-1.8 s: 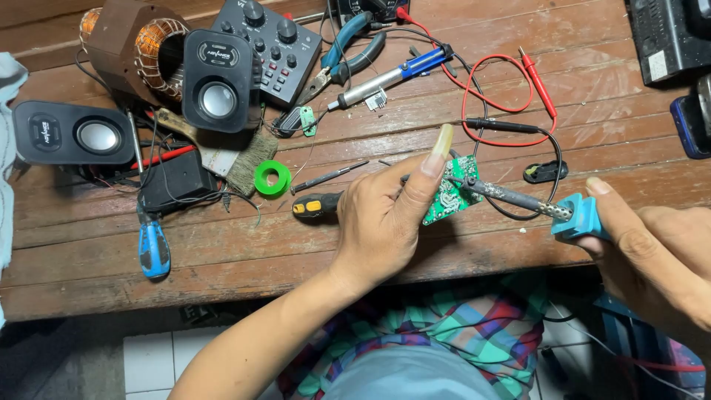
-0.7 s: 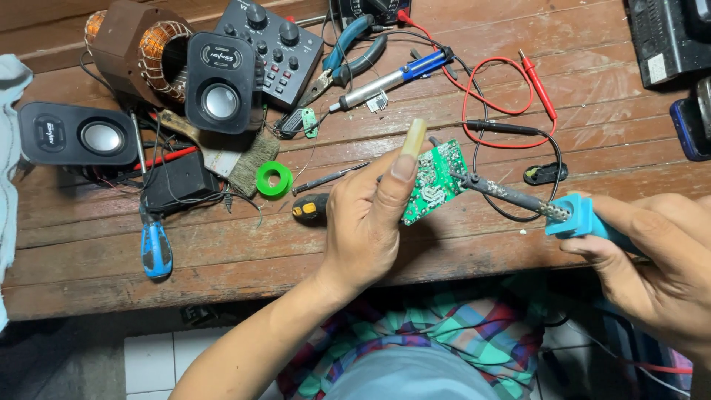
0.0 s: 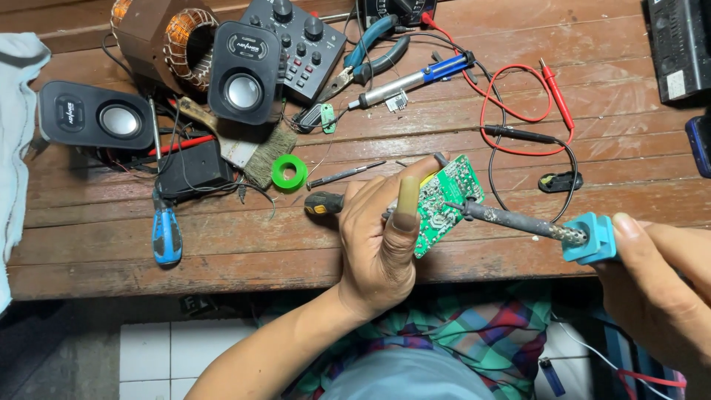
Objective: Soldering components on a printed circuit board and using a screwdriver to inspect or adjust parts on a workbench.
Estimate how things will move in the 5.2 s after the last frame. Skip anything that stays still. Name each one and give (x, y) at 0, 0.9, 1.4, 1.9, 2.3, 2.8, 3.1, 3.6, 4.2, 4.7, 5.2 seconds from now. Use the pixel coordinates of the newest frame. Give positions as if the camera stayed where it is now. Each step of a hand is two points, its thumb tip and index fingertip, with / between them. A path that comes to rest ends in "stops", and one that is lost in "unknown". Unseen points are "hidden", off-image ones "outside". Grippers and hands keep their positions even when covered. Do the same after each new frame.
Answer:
blue-handled soldering iron: (587, 238) (585, 238) (577, 235) (581, 231) (585, 231) (584, 229) (583, 227) (578, 225) (602, 235) (593, 238) (585, 236)
left hand: (407, 215)/(441, 168) (416, 208)/(442, 169) (420, 203)/(443, 166) (425, 196)/(449, 162) (430, 196)/(452, 164) (427, 198)/(450, 164) (429, 199)/(452, 164) (431, 195)/(449, 162) (436, 195)/(457, 165) (430, 190)/(453, 158) (431, 190)/(452, 158)
right hand: (602, 252)/(617, 222) (609, 248)/(612, 224) (605, 243)/(608, 229) (606, 233)/(611, 223) (608, 243)/(610, 219) (614, 236)/(611, 216) (606, 236)/(608, 219) (598, 238)/(604, 211) (617, 252)/(635, 211) (613, 247)/(617, 232) (611, 242)/(609, 229)

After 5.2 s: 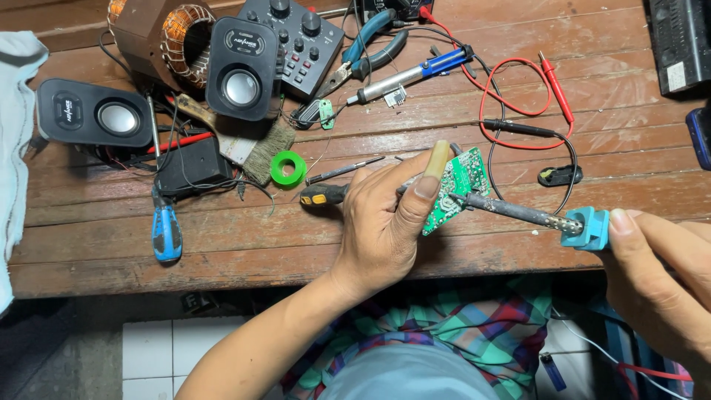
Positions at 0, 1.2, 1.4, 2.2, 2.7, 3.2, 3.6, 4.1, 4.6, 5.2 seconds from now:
green printed circuit board: (454, 189) (451, 189) (450, 190) (453, 191) (443, 189) (440, 174) (435, 156) (451, 147) (456, 151) (455, 154)
blue-handled soldering iron: (583, 228) (584, 231) (582, 232) (592, 228) (590, 223) (568, 164) (571, 188) (583, 184) (586, 189) (583, 191)
left hand: (429, 182)/(449, 151) (424, 181)/(449, 154) (422, 181)/(447, 154) (424, 180)/(448, 159) (415, 175)/(442, 149) (405, 162)/(436, 139) (395, 150)/(429, 130) (426, 151)/(434, 125) (436, 155)/(438, 127) (434, 156)/(440, 129)
right hand: (610, 233)/(607, 220) (608, 242)/(608, 224) (611, 247)/(605, 224) (614, 246)/(610, 208) (602, 242)/(614, 199) (581, 188)/(555, 153) (597, 208)/(580, 164) (612, 196)/(598, 163) (618, 203)/(603, 167) (613, 205)/(598, 167)

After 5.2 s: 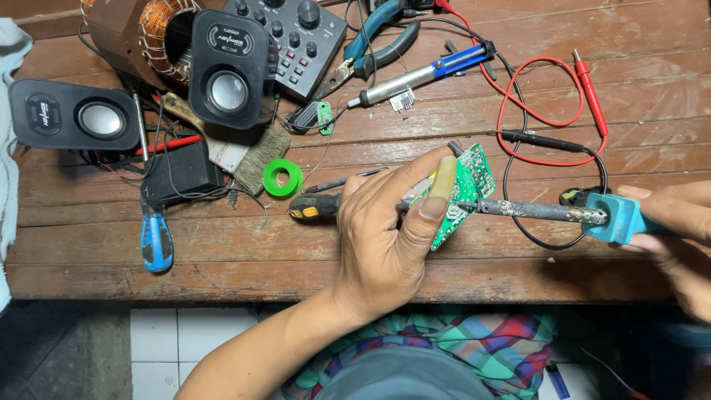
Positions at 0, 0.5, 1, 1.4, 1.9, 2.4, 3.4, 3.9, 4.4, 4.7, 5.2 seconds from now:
green printed circuit board: (462, 193) (462, 192) (458, 184) (461, 177) (462, 179) (462, 176) (465, 186) stops
blue-handled soldering iron: (610, 218) (606, 221) (597, 215) (597, 211) (597, 210) (594, 215) (595, 216) (595, 216) (589, 219) stops
left hand: (436, 201)/(448, 156) (433, 200)/(444, 156) (429, 178)/(446, 138) (432, 168)/(449, 129) (436, 170)/(451, 132) (439, 169)/(452, 134) (442, 179)/(460, 139) (444, 180)/(462, 141) (445, 177)/(458, 137) (444, 181)/(460, 139) (440, 182)/(457, 139)
right hand: (644, 238)/(630, 192) (639, 238)/(619, 188) (621, 247)/(614, 188) (617, 240)/(612, 192) (619, 241)/(611, 193) (611, 243)/(616, 190) (608, 247)/(612, 198) (607, 244)/(611, 195) (600, 250)/(598, 202) stops

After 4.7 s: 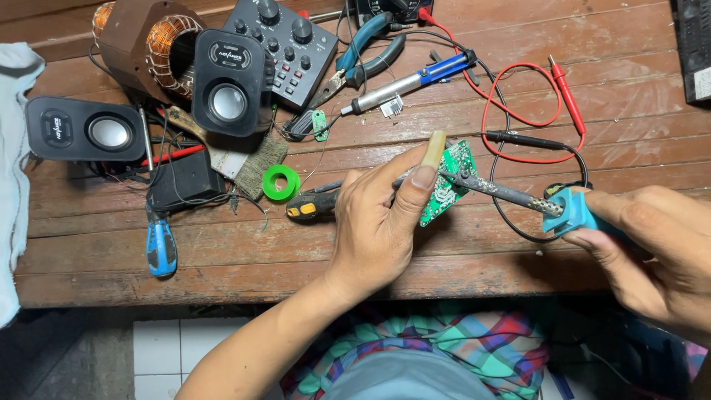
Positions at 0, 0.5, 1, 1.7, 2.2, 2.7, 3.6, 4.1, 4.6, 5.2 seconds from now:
right hand: (580, 239)/(569, 194) (577, 238)/(573, 193) (576, 241)/(578, 197) (575, 243)/(581, 205) (580, 239)/(587, 198) stops

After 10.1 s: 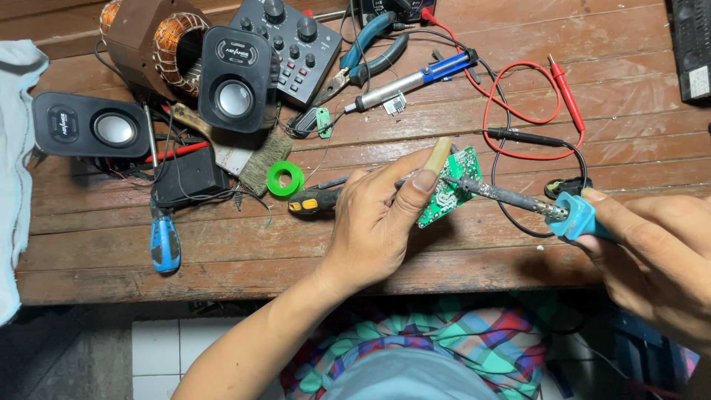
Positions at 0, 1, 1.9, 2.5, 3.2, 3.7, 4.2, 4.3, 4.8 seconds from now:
green printed circuit board: (449, 186) (450, 187) (449, 188) (451, 190) (450, 188) (449, 187) (433, 181) (433, 182) (431, 187)
blue-handled soldering iron: (570, 216) (568, 212) (570, 217) (569, 220) (574, 223) (573, 226) (590, 221) stops
left hand: (428, 178)/(448, 145) (431, 177)/(452, 148) (430, 178)/(451, 147) (432, 178)/(454, 148) (428, 179)/(450, 148) (429, 179)/(449, 146) (398, 168)/(433, 145) (394, 171)/(431, 147) (391, 178)/(430, 150)
right hand: (585, 236)/(589, 193) (584, 229)/(586, 190) (586, 236)/(588, 194) (583, 243)/(583, 197) (591, 248)/(587, 198) (589, 249)/(585, 202) (605, 247)/(609, 191) (610, 234)/(608, 190) (611, 231)/(620, 199)

